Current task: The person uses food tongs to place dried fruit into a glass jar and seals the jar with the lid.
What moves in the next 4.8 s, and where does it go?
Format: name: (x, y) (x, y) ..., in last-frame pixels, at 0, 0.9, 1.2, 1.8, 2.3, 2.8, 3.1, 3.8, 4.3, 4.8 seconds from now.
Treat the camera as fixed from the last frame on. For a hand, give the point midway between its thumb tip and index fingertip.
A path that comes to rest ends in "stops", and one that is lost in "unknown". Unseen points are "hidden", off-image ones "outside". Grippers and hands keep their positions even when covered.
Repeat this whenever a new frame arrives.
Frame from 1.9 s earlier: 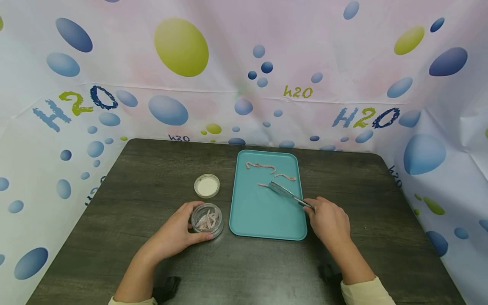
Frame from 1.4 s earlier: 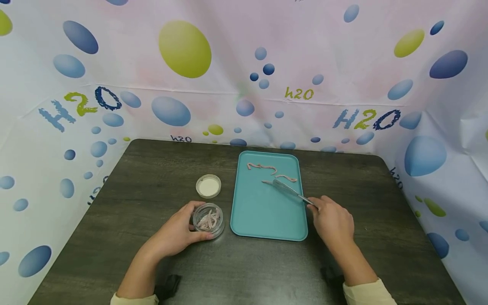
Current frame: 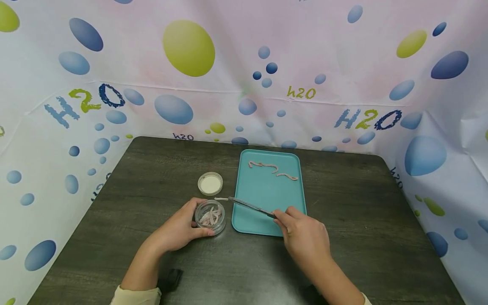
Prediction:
metal food tongs: (261, 211) (244, 220) (243, 219) (250, 216) (276, 199) (298, 190) (308, 185) (313, 191) (311, 189) (309, 189)
short dried fruit strip: (223, 199) (206, 212) hidden hidden hidden hidden hidden hidden hidden hidden
right hand: (273, 220) (256, 227) (255, 226) (257, 222) (282, 208) (304, 199) (315, 195) (320, 200) stops

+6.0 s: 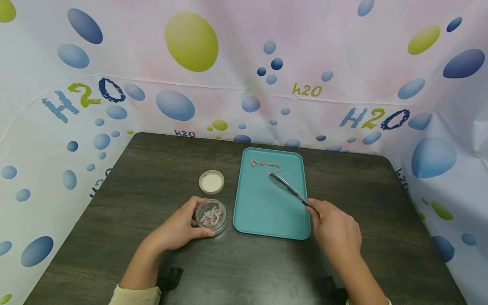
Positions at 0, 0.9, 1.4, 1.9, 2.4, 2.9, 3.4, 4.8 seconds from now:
metal food tongs: (296, 193) (254, 221) (250, 222) (246, 223) (245, 222) (252, 217) (255, 215) (291, 173)
wavy dried fruit strip: (269, 173) (218, 204) (215, 209) (210, 212) hidden hidden hidden hidden
right hand: (307, 207) (266, 233) (264, 233) (259, 233) (257, 230) (261, 224) (264, 223) (301, 183)

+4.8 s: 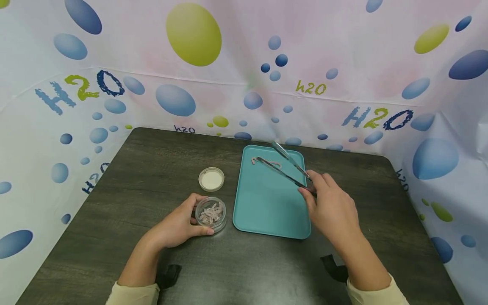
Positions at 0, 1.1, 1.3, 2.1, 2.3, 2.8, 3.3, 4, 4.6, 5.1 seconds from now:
metal food tongs: (294, 172) (297, 174) (297, 174) (299, 175) (301, 174) (305, 171) (295, 180) (262, 206) (259, 211) (252, 213)
long curved dried fruit strip: (274, 164) (274, 164) (274, 164) (277, 160) (280, 157) (284, 150) (267, 157) (228, 185) (221, 195) (213, 203)
right hand: (303, 182) (305, 185) (304, 185) (308, 190) (309, 190) (314, 186) (304, 196) (274, 220) stops

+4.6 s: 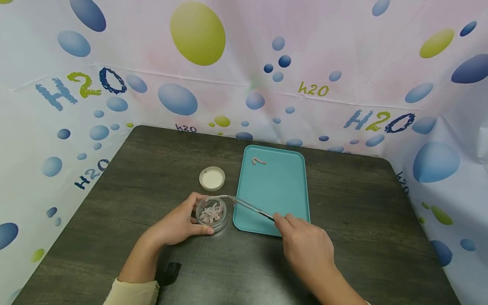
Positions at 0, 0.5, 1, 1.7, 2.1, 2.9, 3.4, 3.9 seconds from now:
metal food tongs: (259, 212) (252, 214) (243, 215) (234, 220) (235, 218) (245, 201) (266, 181) (286, 164)
long curved dried fruit strip: (222, 197) (214, 204) (209, 207) (208, 212) hidden hidden hidden hidden
right hand: (274, 221) (272, 219) (264, 218) (253, 222) (251, 221) (255, 208) (274, 190) (293, 172)

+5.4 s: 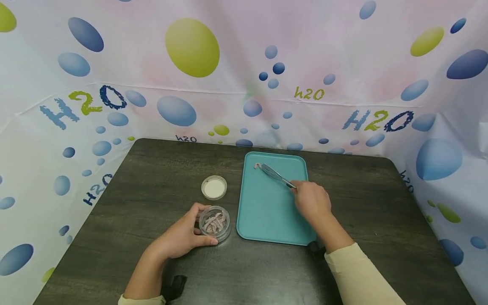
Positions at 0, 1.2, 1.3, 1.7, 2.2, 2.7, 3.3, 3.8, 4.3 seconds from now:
metal food tongs: (283, 179) (274, 188) (271, 193) (257, 219) (249, 227) (248, 227) (263, 216) (290, 210) (330, 209)
hook-shaped dried fruit strip: (258, 165) (240, 171) (236, 175) (217, 202) (210, 215) hidden hidden hidden hidden
right hand: (292, 187) (286, 200) (282, 204) (267, 227) (260, 237) (260, 236) (271, 226) (298, 222) (337, 222)

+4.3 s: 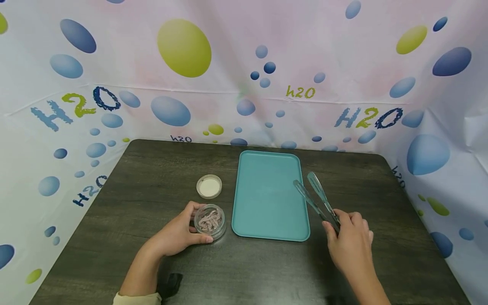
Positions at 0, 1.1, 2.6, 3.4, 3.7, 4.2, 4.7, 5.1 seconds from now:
metal food tongs: (323, 206) (340, 219) (347, 233) stops
left hand: (208, 223) (208, 224) (208, 224) (210, 225) (210, 225) (210, 224) (206, 224) (194, 209)
right hand: (329, 218) (345, 228) (259, 219) (218, 223) stops

